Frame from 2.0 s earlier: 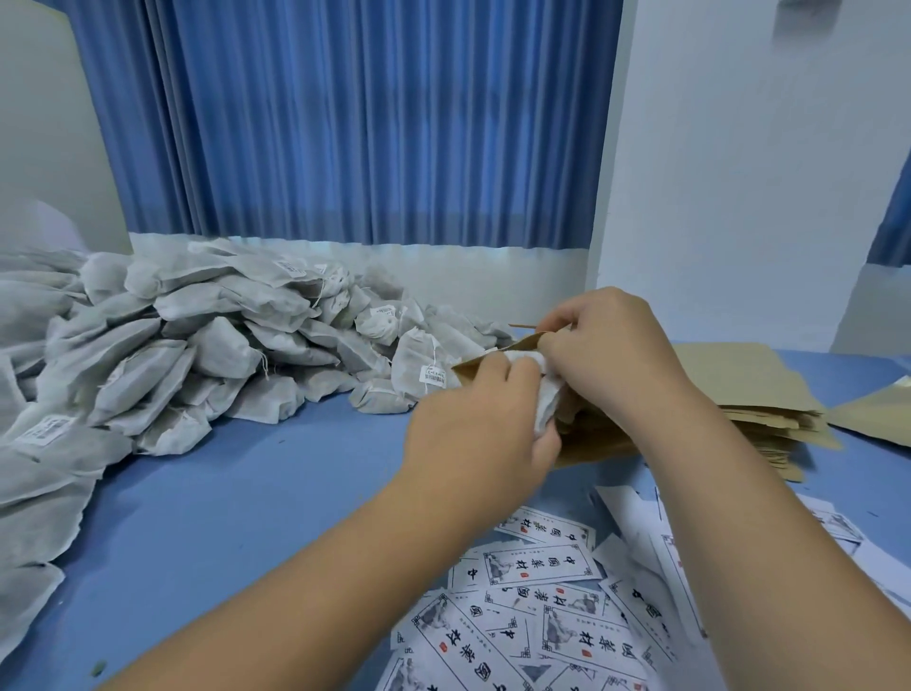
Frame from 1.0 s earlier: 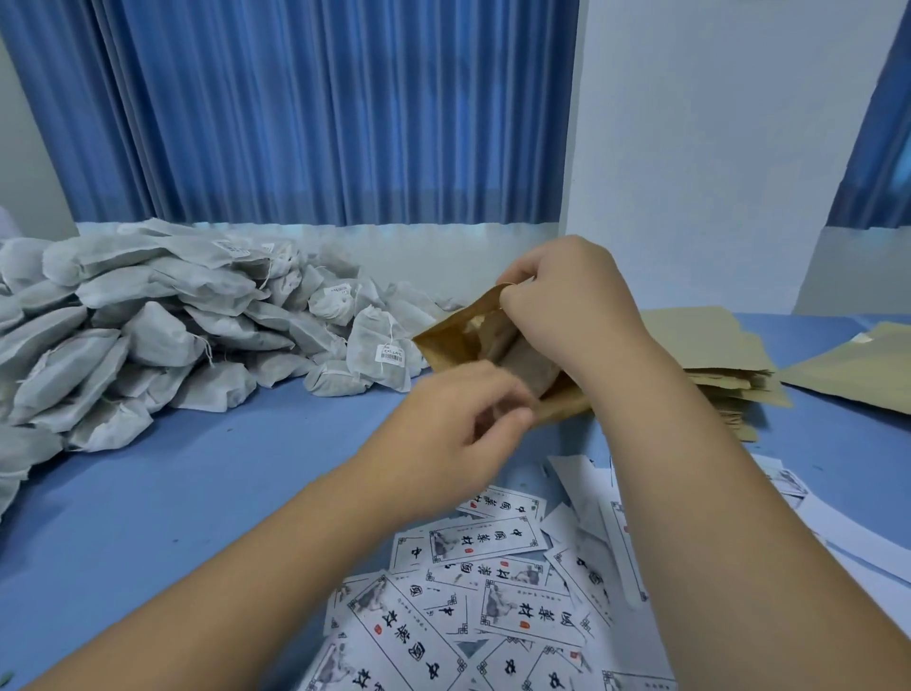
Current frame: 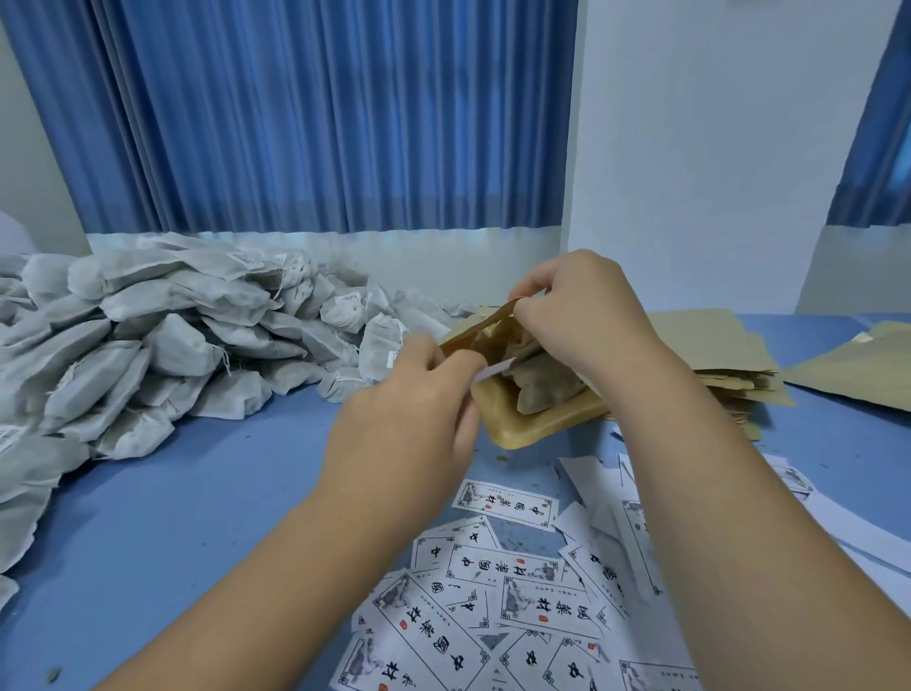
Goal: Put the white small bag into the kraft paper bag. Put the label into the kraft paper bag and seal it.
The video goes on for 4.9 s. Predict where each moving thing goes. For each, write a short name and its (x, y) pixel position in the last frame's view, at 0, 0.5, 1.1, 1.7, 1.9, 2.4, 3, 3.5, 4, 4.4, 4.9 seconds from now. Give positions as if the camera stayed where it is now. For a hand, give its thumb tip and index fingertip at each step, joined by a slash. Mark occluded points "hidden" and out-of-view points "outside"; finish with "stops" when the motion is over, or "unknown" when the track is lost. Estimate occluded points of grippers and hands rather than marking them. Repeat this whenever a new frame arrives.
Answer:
kraft paper bag: (530, 385) (538, 387) (539, 383) (537, 385) (524, 364) (441, 374) (437, 429) (467, 437) (455, 435) (407, 445) (362, 560)
printed paper label: (491, 370) hidden hidden hidden (501, 385) (431, 413) (417, 464) (403, 513) (377, 543) (355, 569) (326, 602)
left hand: (467, 392)/(473, 387) (429, 405)/(453, 420) (515, 406)/(501, 402) (525, 403)/(507, 391) (471, 438)/(483, 397) (416, 401)/(397, 363) (385, 472)/(400, 521) (379, 463)/(415, 469) (364, 449)/(403, 442) (298, 455)/(343, 437) (292, 579)/(215, 452)
right hand: (534, 302)/(506, 305) (532, 299)/(504, 303) (535, 299)/(506, 302) (537, 298)/(508, 299) (550, 285)/(509, 278) (456, 261)/(414, 266) (378, 540)/(363, 544) (412, 517)/(404, 537) (392, 483)/(359, 451) (323, 527)/(302, 517) (487, 568)/(470, 499)

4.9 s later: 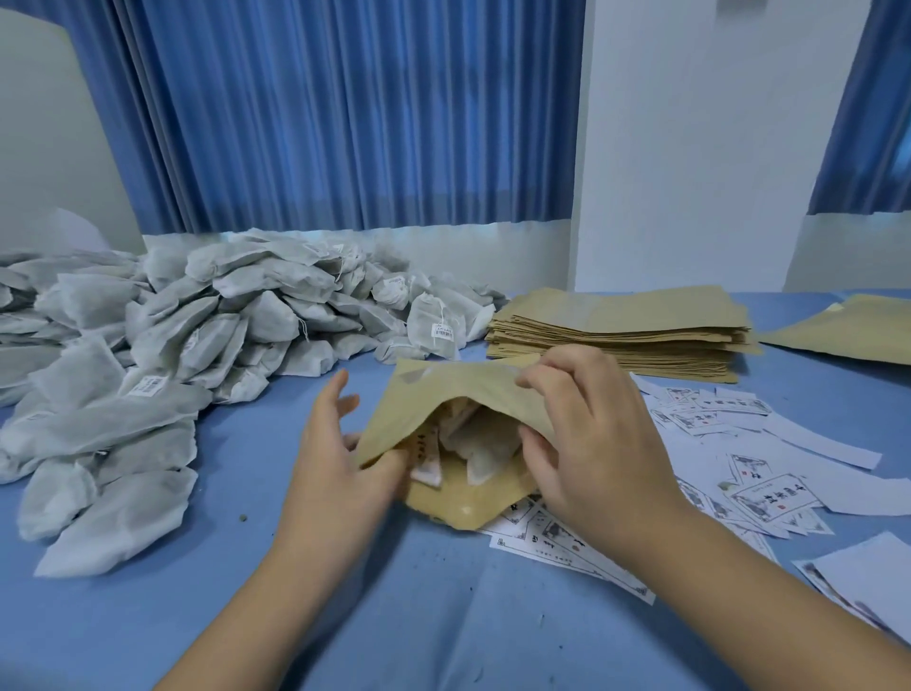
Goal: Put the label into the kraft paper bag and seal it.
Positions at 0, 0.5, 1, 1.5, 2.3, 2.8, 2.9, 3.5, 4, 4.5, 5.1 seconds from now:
kraft paper bag: (455, 427) (474, 427) (486, 425) (484, 422) (491, 428) (488, 426) (488, 422) (487, 420) (494, 409) (498, 410) (501, 417)
printed paper label: (426, 456) (426, 456) (463, 478) (465, 474) hidden hidden hidden hidden hidden hidden hidden
left hand: (407, 445)/(352, 367) (440, 481)/(445, 388) (477, 483)/(451, 391) (466, 475)/(447, 401) (440, 496)/(472, 443) (451, 513)/(500, 471) (489, 538)/(518, 480) (497, 527)/(503, 473) (480, 488)/(477, 487) (449, 498)/(461, 482) (398, 473)/(405, 471)
right hand: (536, 429)/(526, 383) (534, 442)/(514, 433) (538, 445)/(516, 437) (529, 460)/(509, 459) (543, 494)/(509, 485) (537, 507)/(509, 507) (538, 507)/(517, 515) (535, 506)/(556, 521) (545, 471)/(543, 486) (562, 466)/(554, 469) (600, 472)/(589, 465)

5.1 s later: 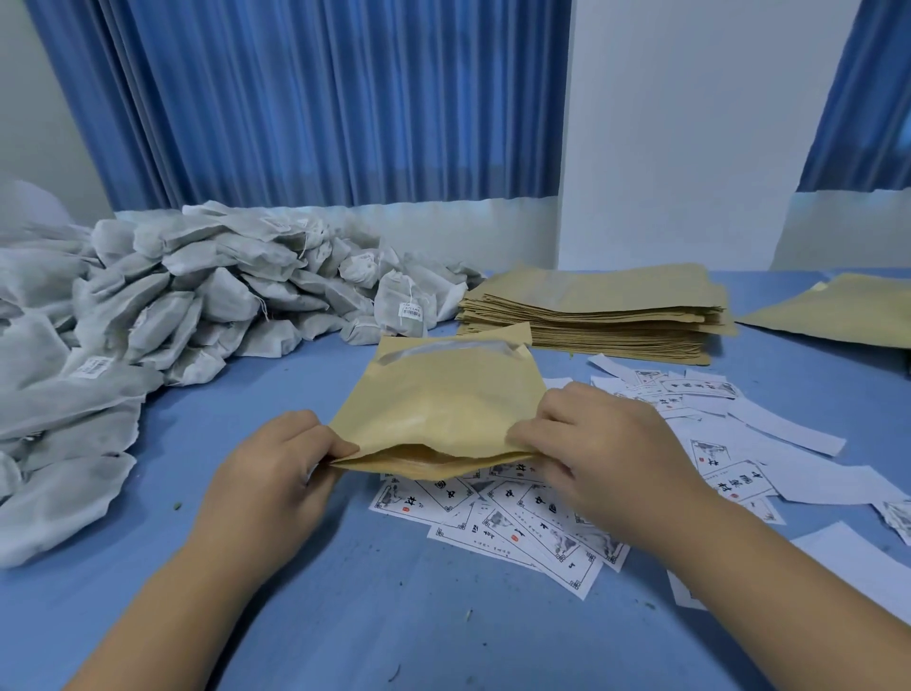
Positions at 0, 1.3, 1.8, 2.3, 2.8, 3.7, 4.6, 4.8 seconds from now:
kraft paper bag: (444, 402) (453, 393) (451, 389) (453, 390) (458, 419) (724, 337) outside outside
left hand: (334, 460)/(343, 458) (402, 490)/(408, 481) (448, 461)/(431, 472) (474, 464)/(454, 464) (401, 462)/(364, 424) (757, 340)/(767, 337) outside outside
right hand: (546, 459)/(533, 452) (529, 461)/(516, 472) (527, 457)/(518, 473) (533, 466)/(514, 464) (539, 435)/(552, 399) outside outside outside

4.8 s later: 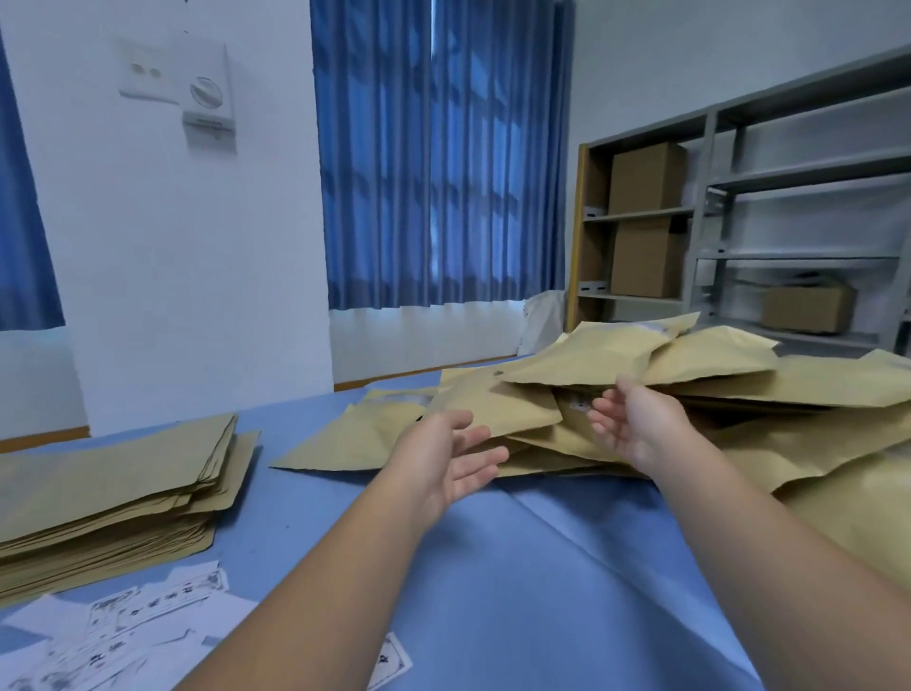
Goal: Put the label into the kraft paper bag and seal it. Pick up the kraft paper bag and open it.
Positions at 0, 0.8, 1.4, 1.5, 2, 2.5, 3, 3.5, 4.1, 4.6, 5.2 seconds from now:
kraft paper bag: (107, 474) (107, 474) (107, 474) (107, 474) (115, 474) (122, 520) outside (27, 552) (26, 554) outside outside
left hand: (472, 422)/(476, 420) outside outside outside outside outside outside outside outside outside outside
right hand: (613, 381)/(600, 396) (151, 492)/(148, 502) (138, 550)/(159, 468) (164, 533)/(170, 480) (112, 494)/(102, 507) outside outside outside outside outside outside

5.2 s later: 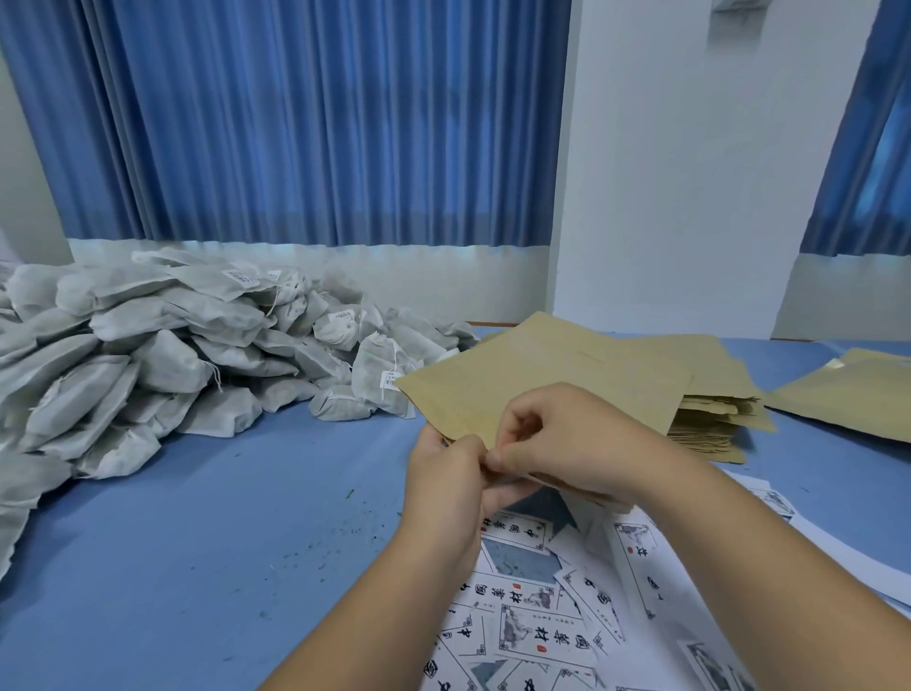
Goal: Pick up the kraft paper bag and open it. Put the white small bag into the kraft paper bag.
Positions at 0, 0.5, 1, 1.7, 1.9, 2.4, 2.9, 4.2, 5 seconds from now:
kraft paper bag: (541, 392) (553, 394) (538, 397) (497, 391) (499, 394) (485, 397) (434, 372) (465, 382) (468, 371)
small white sachet: (221, 316) (221, 316) (221, 316) (221, 316) (221, 316) (221, 316) (221, 316) (224, 314) (333, 449)
left hand: (484, 464)/(491, 408) (512, 440)/(510, 411) (496, 465)/(508, 415) (459, 459)/(474, 437) (465, 457)/(471, 450) (449, 421)/(443, 399) (389, 405)/(382, 388) (235, 311)/(230, 291) (315, 488)/(348, 426)
right hand: (481, 460)/(502, 457) (512, 426)/(524, 441) (520, 403)/(534, 415) (497, 446)/(489, 427) (484, 448)/(479, 445) (531, 377)/(508, 368) (464, 337)/(425, 338) (460, 358)/(426, 353) (480, 349)/(442, 347)

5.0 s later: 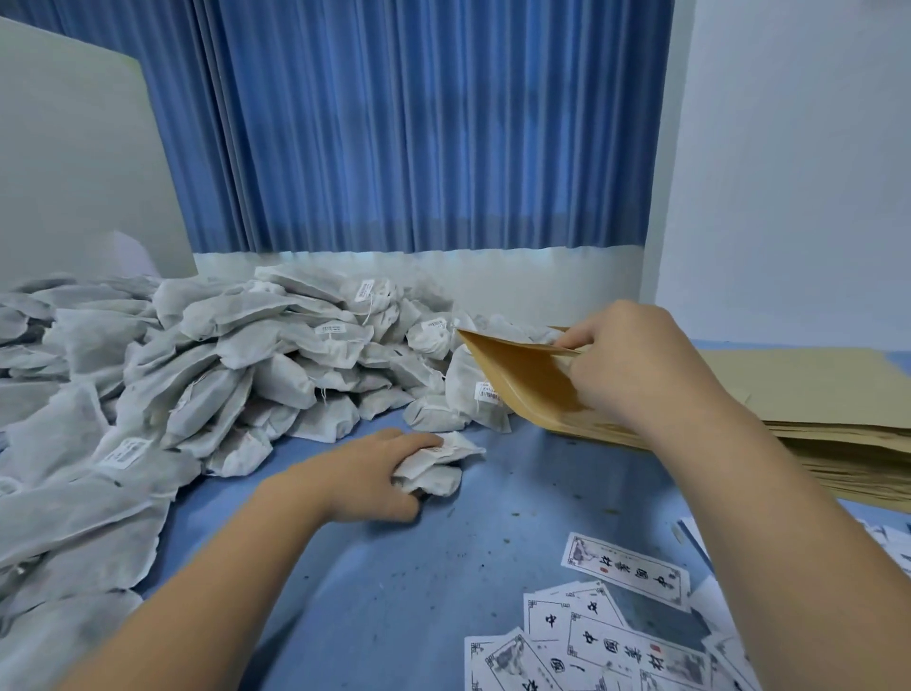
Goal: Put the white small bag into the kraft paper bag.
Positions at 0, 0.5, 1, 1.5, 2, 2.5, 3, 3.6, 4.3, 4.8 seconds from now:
kraft paper bag: (576, 388) (579, 383) (583, 407) (556, 408) (539, 403) (526, 405) (526, 405) (576, 395) (575, 413) (545, 404)
small white sachet: (434, 464) (456, 403) (525, 407) (541, 425) (527, 407) hidden hidden hidden hidden hidden
small white sachet: (239, 319) (239, 319) (239, 319) (239, 319) (239, 319) (239, 319) (259, 304) (510, 432) hidden hidden
left hand: (417, 504)/(447, 439) (439, 431)/(452, 379) (518, 405)/(496, 396) (520, 423)/(533, 410) (510, 410)/(527, 413) (286, 348)/(272, 291) (280, 317)/(265, 273) (495, 465)/(503, 385) (511, 413)/(516, 409) (547, 393)/(548, 406)
right hand: (604, 366)/(557, 363) (599, 368)/(550, 357) (582, 375)/(551, 369) (558, 368)/(539, 357) (532, 359)/(509, 360) (531, 381)/(504, 358) (530, 388)/(502, 366) (561, 369)/(530, 352) (537, 372)/(510, 371) (547, 347)/(513, 335)

